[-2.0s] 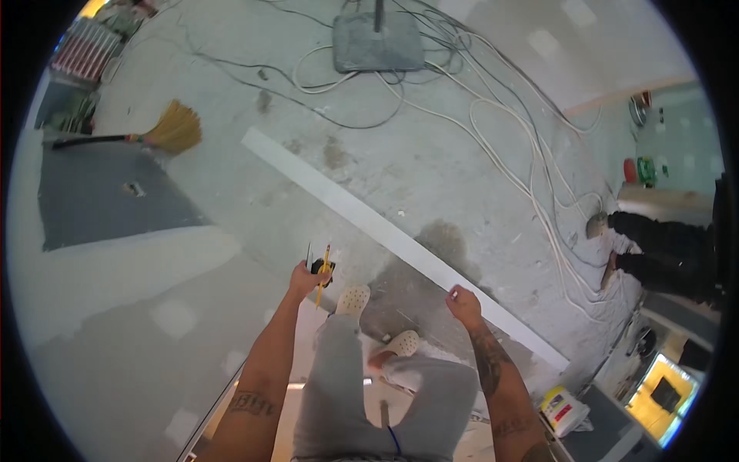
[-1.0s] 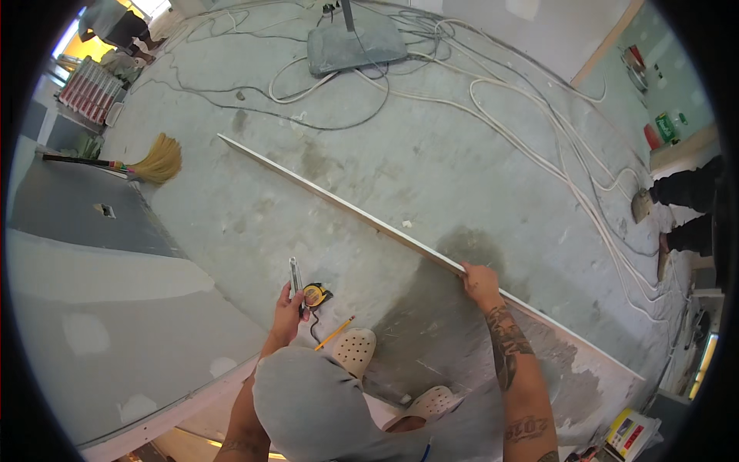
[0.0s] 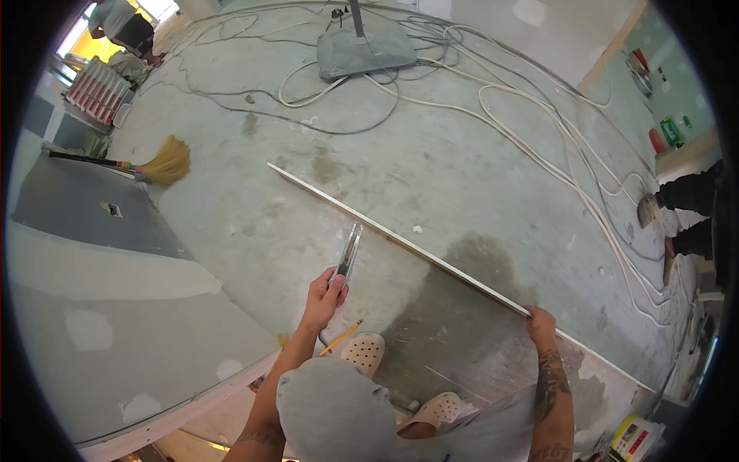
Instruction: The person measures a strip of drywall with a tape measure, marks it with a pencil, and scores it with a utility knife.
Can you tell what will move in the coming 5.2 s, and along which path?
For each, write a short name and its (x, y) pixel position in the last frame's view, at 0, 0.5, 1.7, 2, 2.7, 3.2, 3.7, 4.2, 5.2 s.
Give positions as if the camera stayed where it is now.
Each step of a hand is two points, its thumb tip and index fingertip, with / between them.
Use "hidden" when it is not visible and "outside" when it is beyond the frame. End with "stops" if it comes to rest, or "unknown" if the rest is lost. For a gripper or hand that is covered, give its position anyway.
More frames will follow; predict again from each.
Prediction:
long white drywall strip: (450, 270) (445, 266) (432, 257) (439, 260) (428, 258) (433, 258) (396, 242) (397, 244) (366, 214)
silver and black utility knife: (348, 256) (337, 254) (265, 174) (287, 190) (271, 183) (383, 251) (267, 184) (384, 261) (272, 177)
left hand: (342, 274)/(346, 272) (337, 268)/(340, 266) (270, 176)/(263, 186) (289, 194)/(280, 200) (279, 184)/(269, 189) (382, 257)/(369, 253) (273, 186)/(262, 193) (389, 265)/(374, 259) (275, 178)/(265, 186)
right hand: (528, 315)/(526, 305) (499, 299)/(496, 289) (505, 301)/(501, 291) (509, 302)/(505, 293) (503, 301)/(500, 292) (506, 301)/(503, 291) (414, 251)/(414, 248) (424, 259)/(422, 255) (420, 245)/(424, 242)

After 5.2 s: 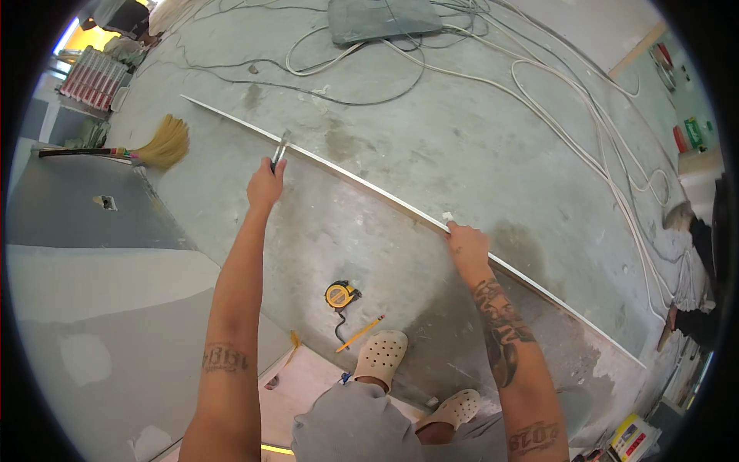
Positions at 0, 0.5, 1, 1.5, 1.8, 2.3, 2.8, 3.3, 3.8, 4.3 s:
long white drywall strip: (387, 196) (387, 195) (385, 195) (377, 194) (371, 194) (362, 191) (370, 192) stops
silver and black utility knife: (278, 155) (367, 203) (389, 226) (285, 162) (328, 190) (260, 153) (398, 233) (432, 261) (324, 177) (341, 183)
left hand: (282, 157)/(270, 165) (362, 203)/(347, 203) (388, 229)/(371, 227) (291, 161)/(279, 170) (335, 192)/(321, 194) (265, 154)/(255, 164) (401, 236)/(384, 226) (431, 272)/(419, 259) (319, 172)/(331, 181) (341, 179)/(350, 194)
right hand: (448, 233)/(451, 229) (452, 232)/(455, 228) (462, 240)/(466, 233) (494, 268)/(502, 263) (470, 253)/(477, 250) (466, 253)/(474, 249) (484, 263)/(491, 255) (555, 312)/(558, 307) (549, 304)/(551, 298) (551, 304)/(553, 299)

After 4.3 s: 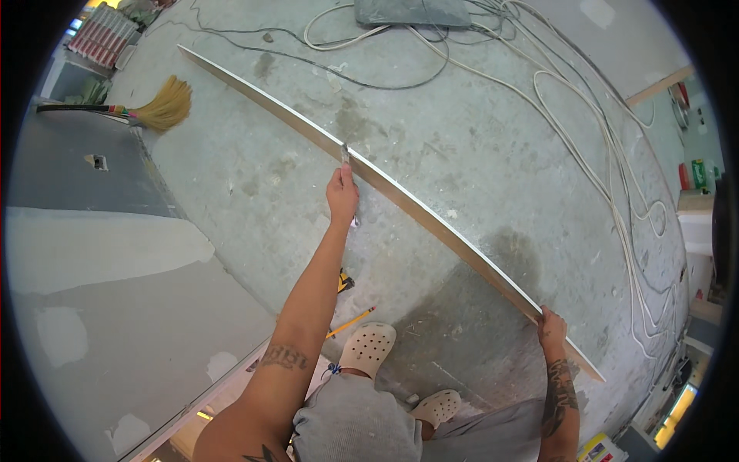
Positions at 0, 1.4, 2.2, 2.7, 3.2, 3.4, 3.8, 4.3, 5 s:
long white drywall strip: (375, 178) (379, 184) (388, 195) (409, 198) (410, 197) (412, 188) (402, 187) (395, 175) (413, 187)
silver and black utility knife: (346, 166) (350, 159) (323, 154) (392, 217) (337, 163) (348, 164) (466, 255) (433, 231) (479, 263)
left hand: (347, 162)/(354, 178) (362, 153)/(356, 163) (329, 168)/(325, 157) (398, 218)/(384, 210) (345, 168)/(330, 169) (358, 169)/(343, 169) (459, 254)/(443, 244) (441, 236)/(425, 232) (482, 271)/(468, 263)
right hand: (539, 315)/(541, 311) (536, 316)/(540, 311) (550, 331)/(551, 327) (535, 304)/(535, 299) (574, 335)/(576, 329) (568, 322)/(570, 317) (551, 306)/(553, 301) (548, 304)/(549, 301) (545, 303)/(548, 303)

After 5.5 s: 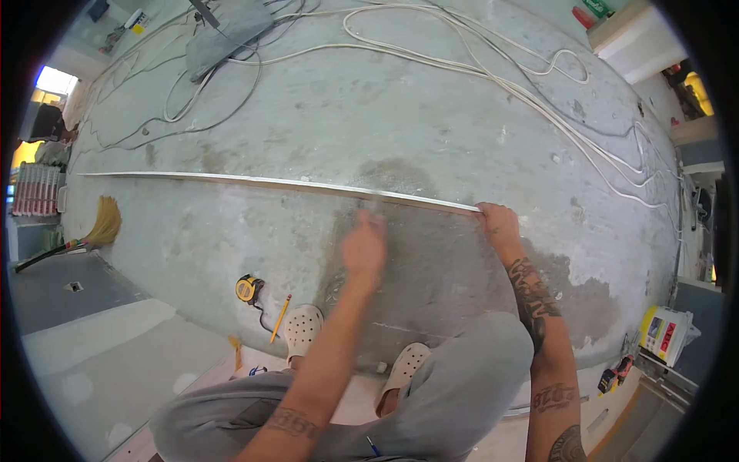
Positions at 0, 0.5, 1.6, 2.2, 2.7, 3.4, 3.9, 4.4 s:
long white drywall strip: (266, 181) (286, 186) (235, 181) (243, 171) (251, 192) (256, 188) stops
silver and black utility knife: (371, 210) (437, 219) (300, 249) (281, 209) (231, 203) (277, 207) (259, 204) (267, 200)
left hand: (372, 217)/(360, 217) (434, 224)/(422, 220) (312, 237)/(314, 239) (269, 182)/(269, 187) (237, 207)/(238, 211) (281, 206)/(275, 216) (268, 203)/(260, 213) (278, 198)/(273, 210)
right hand: (474, 210)/(477, 207) (342, 185)/(343, 182) (371, 185)/(342, 167) (412, 186)/(421, 168) (444, 212)/(439, 204) (441, 210)/(437, 202) (449, 212)/(443, 205) (494, 221)/(494, 213)

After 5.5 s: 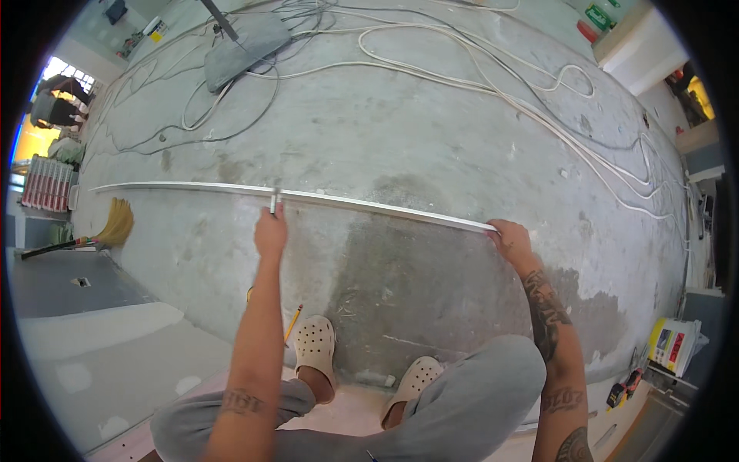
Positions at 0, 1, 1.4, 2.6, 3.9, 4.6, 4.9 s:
long white drywall strip: (275, 193) (299, 197) (319, 199) (270, 196) (278, 205) (269, 202) (267, 201)
silver and black utility knife: (275, 202) (449, 230) (433, 235) (288, 297) (253, 218) (269, 216) (261, 213)
left hand: (287, 201)/(278, 214) (452, 244)/(436, 248) (431, 234)/(417, 242) (282, 297)/(281, 289) (256, 218)/(251, 228) (276, 215)/(268, 224) (270, 213)/(263, 223)
right hand: (488, 229)/(490, 224) (473, 223)/(475, 219) (354, 206)/(355, 201) (401, 209)/(401, 204) (444, 225)/(439, 216) (392, 216)/(393, 213) (392, 216)/(393, 215)

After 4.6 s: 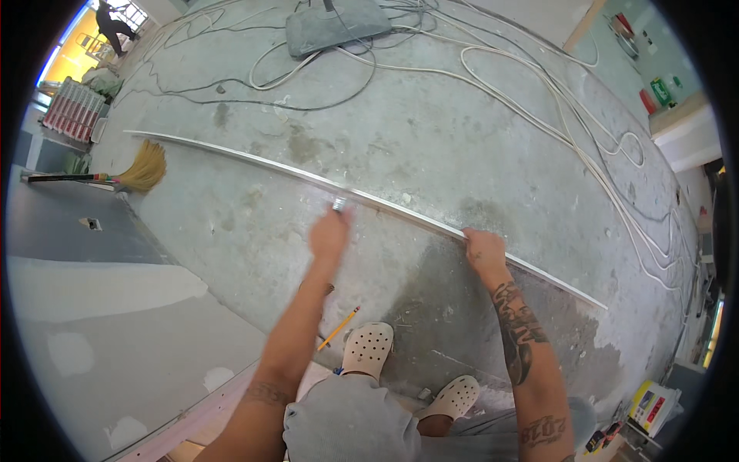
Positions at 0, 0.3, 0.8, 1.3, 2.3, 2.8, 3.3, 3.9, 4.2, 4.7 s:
long white drywall strip: (341, 191) (340, 189) (347, 188) (391, 209) (377, 206) (371, 198) (377, 202) (384, 208) (374, 203) (392, 207)
silver and black utility knife: (338, 206) (333, 201) (404, 234) (268, 235) (359, 225) (259, 173) (410, 246) (439, 253) (358, 240) (267, 203)
left hand: (349, 207)/(333, 213) (346, 204)/(331, 211) (400, 242)/(386, 249) (277, 221)/(281, 235) (363, 222)/(347, 226) (263, 174)/(256, 188) (401, 242)/(383, 238) (439, 261)/(422, 261) (360, 247)/(356, 259) (275, 203)/(272, 216)
right hand: (467, 238)/(467, 235) (468, 238)/(468, 237) (461, 238)/(459, 227) (464, 233)/(464, 229) (565, 284)/(567, 277) (529, 267)/(534, 263) (530, 268)/(534, 265) (519, 262)/(519, 251) (421, 220)/(419, 205) (536, 274)/(540, 267)

